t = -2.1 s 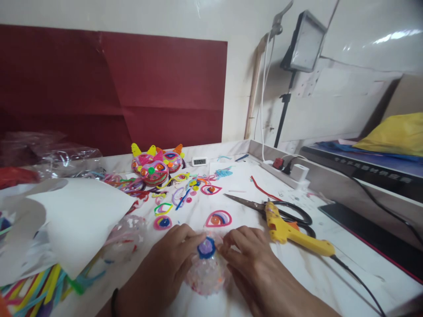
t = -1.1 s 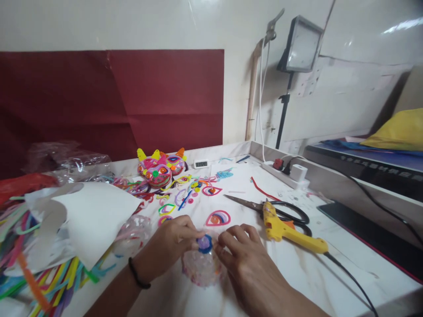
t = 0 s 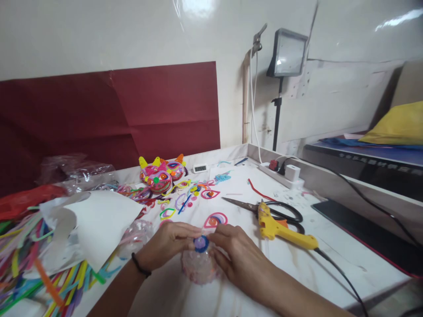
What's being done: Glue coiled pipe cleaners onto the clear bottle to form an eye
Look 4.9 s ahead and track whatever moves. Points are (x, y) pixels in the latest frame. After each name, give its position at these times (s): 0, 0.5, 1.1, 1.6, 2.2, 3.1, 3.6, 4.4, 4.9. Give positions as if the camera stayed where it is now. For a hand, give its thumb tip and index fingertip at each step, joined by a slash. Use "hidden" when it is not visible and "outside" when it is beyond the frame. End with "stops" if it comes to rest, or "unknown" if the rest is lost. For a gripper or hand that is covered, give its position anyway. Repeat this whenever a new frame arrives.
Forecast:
clear plastic bottle piece with blue pipe cleaner eye: (200, 261) (199, 260) (209, 269) (209, 271) (208, 270) (206, 269) (203, 269) (204, 268) (207, 269)
left hand: (202, 245)/(209, 237) (200, 245)/(209, 237) (202, 253)/(209, 249) (202, 257)/(206, 257) (201, 256)/(200, 263) (201, 255)/(198, 266) (199, 257)/(200, 257) (207, 257)/(214, 247) (206, 257)/(216, 249)
right hand: (216, 250)/(209, 253) (212, 273)/(204, 244) (228, 268)/(207, 234) (221, 283)/(205, 231) (220, 282)/(209, 244) (212, 262)/(205, 258) (211, 272)/(199, 256) (222, 272)/(206, 257) (218, 282)/(214, 255)

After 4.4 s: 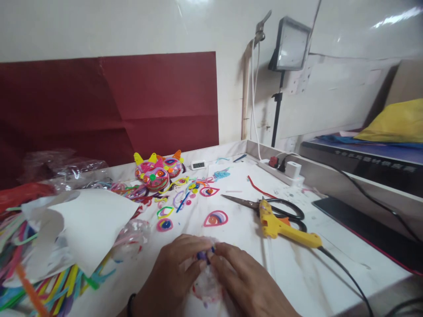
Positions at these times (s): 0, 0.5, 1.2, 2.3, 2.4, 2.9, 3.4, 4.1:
clear plastic bottle piece with blue pipe cleaner eye: (206, 272) (209, 272) (209, 263) (205, 262) (205, 263) (205, 265) (208, 262) (210, 254)
left hand: (209, 259)/(216, 248) (208, 259)/(218, 250) (207, 249)/(216, 237) (201, 252)/(218, 236) (203, 252)/(218, 237) (207, 253)/(217, 244) (207, 244)/(215, 238) (203, 246)/(213, 234)
right hand: (226, 277)/(208, 260) (220, 284)/(215, 257) (220, 255)/(211, 243) (221, 272)/(211, 249) (219, 267)/(210, 249) (216, 264)/(208, 252) (218, 255)/(212, 251) (298, 236)/(275, 219)

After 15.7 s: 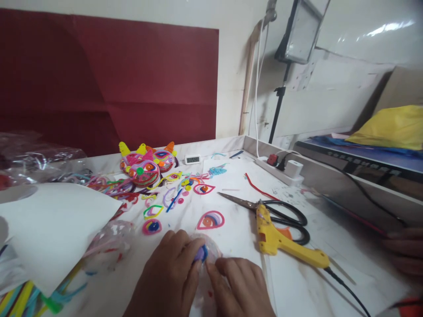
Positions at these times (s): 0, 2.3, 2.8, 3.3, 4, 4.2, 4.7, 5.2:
left hand: (196, 261)/(209, 243) (195, 263)/(206, 249) (195, 262)/(206, 249) (195, 263)/(207, 249) (197, 261)/(207, 251) (198, 260)/(207, 250) (197, 262)/(207, 250) (188, 265)/(203, 245)

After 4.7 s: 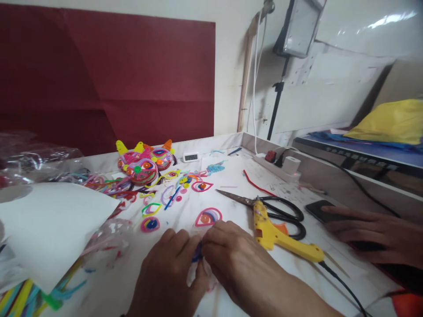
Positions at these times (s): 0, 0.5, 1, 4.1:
left hand: (193, 259)/(203, 247) (184, 262)/(199, 242) (183, 262)/(199, 246) (181, 247)/(189, 234)
right hand: (205, 259)/(208, 271) (199, 259)/(206, 264) (200, 259)/(210, 262) (196, 253)/(195, 240)

